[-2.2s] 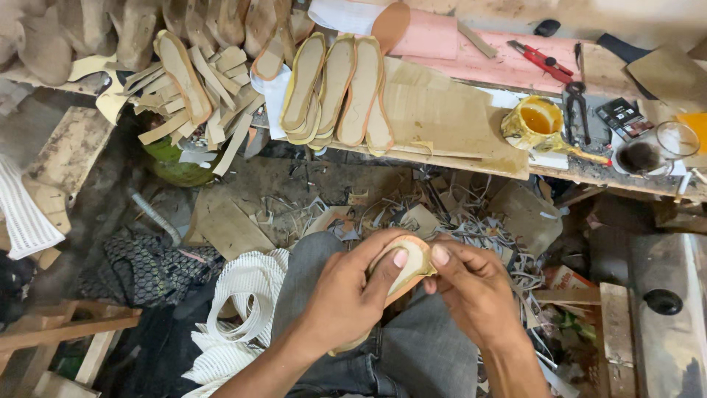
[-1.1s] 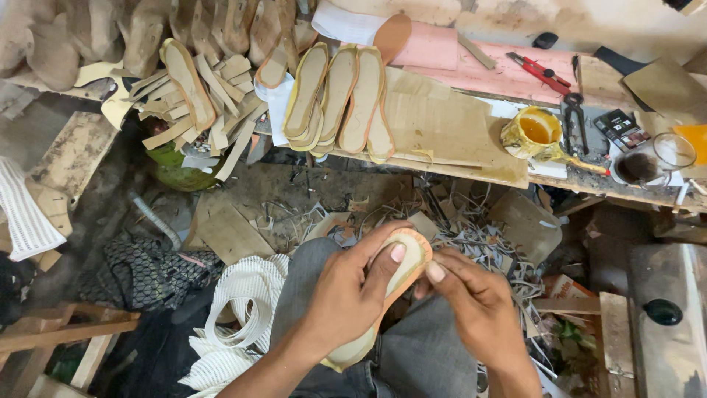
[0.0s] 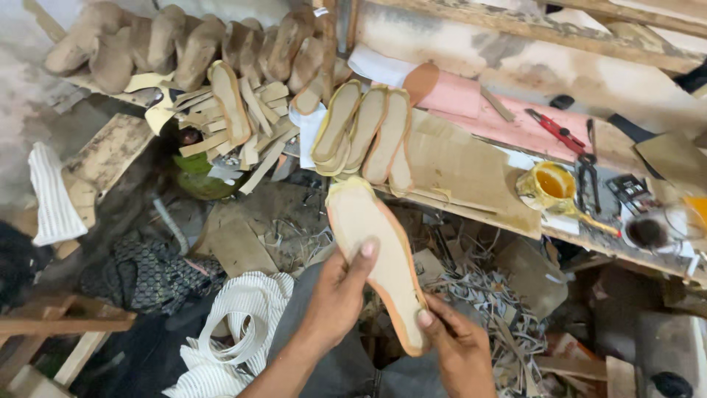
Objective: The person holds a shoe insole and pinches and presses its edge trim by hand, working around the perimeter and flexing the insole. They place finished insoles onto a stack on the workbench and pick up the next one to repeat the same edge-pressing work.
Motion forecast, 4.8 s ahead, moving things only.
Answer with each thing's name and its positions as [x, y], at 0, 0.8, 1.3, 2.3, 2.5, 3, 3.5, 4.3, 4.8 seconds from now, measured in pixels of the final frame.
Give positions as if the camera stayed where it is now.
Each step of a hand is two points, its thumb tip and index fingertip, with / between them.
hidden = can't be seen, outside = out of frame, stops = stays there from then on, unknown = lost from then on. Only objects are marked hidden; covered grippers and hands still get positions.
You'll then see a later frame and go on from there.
tan insole with orange trim: [378, 263] [410, 280] [409, 284] [407, 301] [404, 299] [404, 301] [400, 298] [393, 303] [383, 304]
left hand: [381, 255]/[395, 246] [422, 280]/[416, 229] [433, 310]/[431, 242] [431, 336]/[431, 252] [431, 328]/[428, 250] [426, 333]/[427, 253] [426, 332]/[421, 243] [417, 335]/[419, 248] [415, 350]/[419, 260]
right hand: [423, 312]/[420, 296] [446, 295]/[448, 286] [448, 307]/[441, 290] [437, 325]/[439, 299] [440, 331]/[445, 313] [440, 331]/[444, 318] [438, 321]/[438, 309] [427, 331]/[434, 322] [422, 336]/[424, 324]

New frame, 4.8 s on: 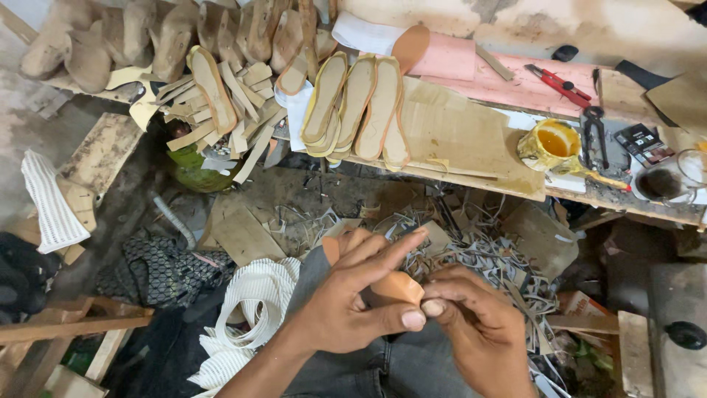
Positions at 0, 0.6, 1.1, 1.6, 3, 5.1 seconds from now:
tan insole with orange trim: [384, 282] [376, 279] [398, 314] [385, 308] [394, 261] hidden
left hand: [418, 325]/[417, 235] [412, 341]/[410, 224] [405, 285]/[405, 213] [410, 284]/[423, 248] [350, 226]/[349, 173] [360, 154]/[341, 131]
right hand: [427, 309]/[428, 298] [428, 315]/[428, 303] [410, 295]/[424, 261] [452, 272]/[419, 269] [440, 287]/[442, 263] unknown

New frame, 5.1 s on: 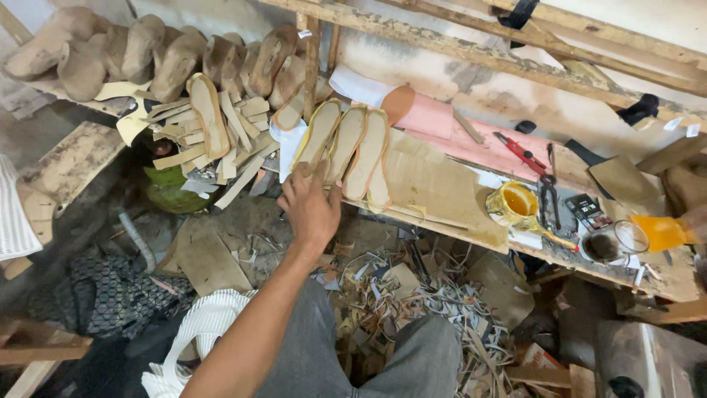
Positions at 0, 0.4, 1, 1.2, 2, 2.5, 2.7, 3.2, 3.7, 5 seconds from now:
tan insole with orange trim: [367, 154] [361, 142] [397, 307] [400, 333] [399, 337] [411, 344] [406, 342] [409, 337] [421, 348] [378, 338]
left hand: [345, 193]/[329, 170] [338, 179]/[339, 166] [369, 281]/[372, 243] [385, 276]/[397, 255] [386, 273]/[388, 246] [409, 284]/[401, 254] [403, 280]/[391, 254] [400, 283]/[390, 257] [381, 276]/[391, 281] [383, 259]/[393, 254]

